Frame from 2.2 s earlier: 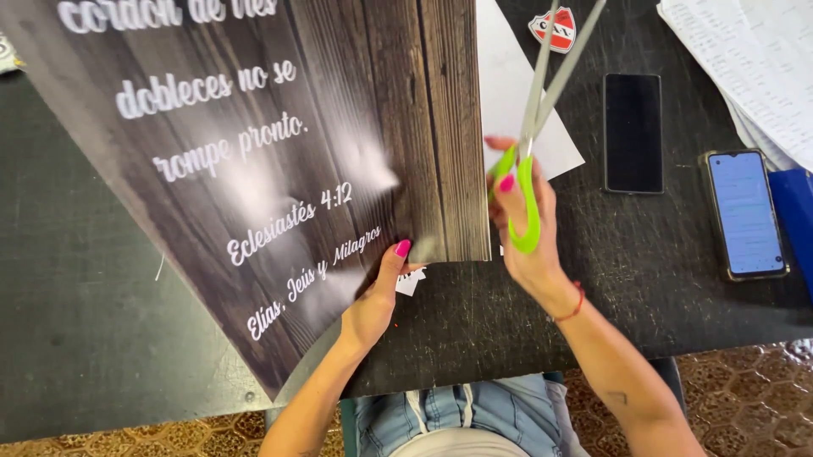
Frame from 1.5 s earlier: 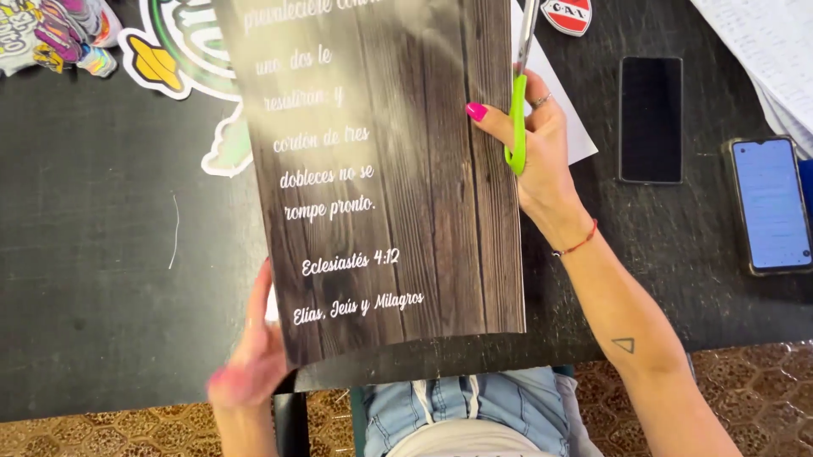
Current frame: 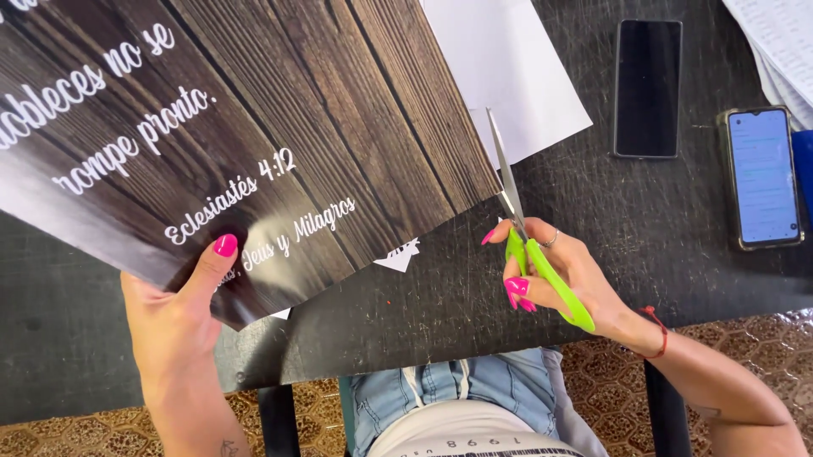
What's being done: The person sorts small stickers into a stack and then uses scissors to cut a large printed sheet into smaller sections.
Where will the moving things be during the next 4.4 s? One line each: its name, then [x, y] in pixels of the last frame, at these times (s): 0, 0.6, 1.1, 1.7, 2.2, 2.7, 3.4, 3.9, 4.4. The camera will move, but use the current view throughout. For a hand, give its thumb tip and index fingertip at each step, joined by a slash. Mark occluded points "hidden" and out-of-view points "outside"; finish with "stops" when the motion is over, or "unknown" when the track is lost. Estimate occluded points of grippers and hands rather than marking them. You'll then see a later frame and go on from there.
wood-pattern poster with white text: [260, 114] [258, 110] [257, 108] [254, 108] [275, 110] [287, 118] [283, 113] [289, 115] [294, 115]
green-handled scissors: [520, 223] [518, 222] [518, 224] [518, 224] [507, 227] [506, 220] [505, 238] [514, 244] [516, 253]
left hand: [230, 241]/[191, 199] [229, 244]/[191, 199] [224, 249]/[185, 202] [226, 250]/[183, 204] [245, 253]/[205, 208] [263, 251]/[242, 219] [265, 255]/[246, 226] [275, 268]/[260, 239] [277, 270]/[259, 237]
right hand: [505, 282]/[496, 246] [508, 279]/[496, 246] [511, 282]/[499, 250] [504, 273]/[498, 256] [494, 273]/[483, 254] [491, 267]/[486, 241] [481, 266]/[476, 245] [483, 256]/[479, 229] [482, 258]/[480, 234]

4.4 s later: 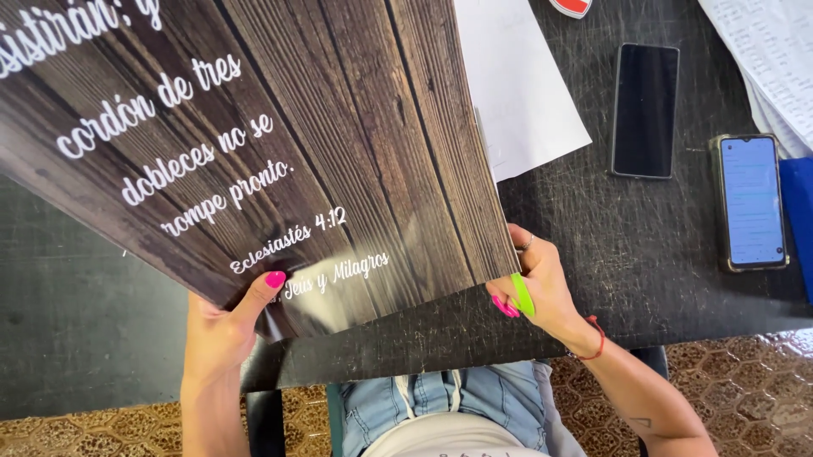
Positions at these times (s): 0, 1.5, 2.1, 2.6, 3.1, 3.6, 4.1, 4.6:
wood-pattern poster with white text: [302, 117] [330, 119] [343, 130] [343, 135] [365, 169] [334, 196] [322, 201] [325, 209]
green-handled scissors: [516, 264] [514, 218] [529, 266] [543, 215] [559, 150] [548, 161] [488, 232] [492, 237]
left hand: [276, 271]/[261, 237] [292, 292]/[285, 265] [301, 302]/[296, 270] [301, 310]/[295, 279] [334, 343]/[330, 316] [287, 279]/[283, 253] [267, 304]/[260, 275] [273, 308]/[276, 284]
right hand: [481, 267]/[481, 244] [488, 257]/[483, 227] [487, 245]/[486, 219] [490, 239]/[485, 232] [515, 192]/[519, 152] [518, 203]/[510, 166] [494, 278]/[477, 236] [467, 258]/[460, 233]

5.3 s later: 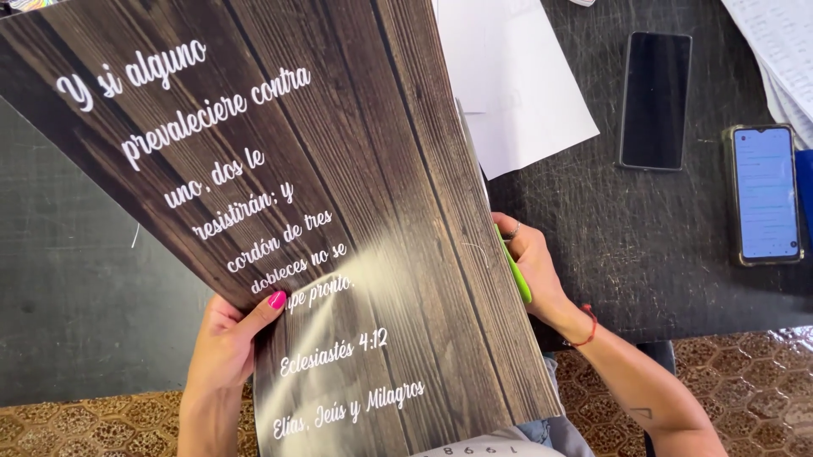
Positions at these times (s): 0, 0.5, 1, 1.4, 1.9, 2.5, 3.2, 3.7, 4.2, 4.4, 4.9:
wood-pattern poster with white text: [333, 203] [333, 202] [344, 209] [353, 212] [354, 214] [354, 215] [363, 222] [365, 220] [372, 223] stops
green-handled scissors: [504, 241] [514, 267] [514, 259] [515, 252] [515, 254] [512, 234] [509, 210] [514, 221] [515, 189] stops
left hand: [282, 299]/[282, 272] [282, 298]/[284, 273] [288, 302]/[290, 277] [291, 303]/[294, 279] [290, 304]/[293, 278] [293, 303]/[296, 280] [297, 307]/[303, 283] [298, 307]/[304, 281] [304, 309]/[312, 284] stops
right hand: [471, 249]/[466, 226] [469, 250]/[464, 223] [471, 238]/[467, 203] [470, 221]/[467, 197] [470, 223]/[469, 198] [472, 225]/[468, 197] [471, 189]/[464, 168] [473, 192]/[467, 166] [473, 168]/[471, 143] [480, 161]/[474, 134] [476, 164]/[476, 131]

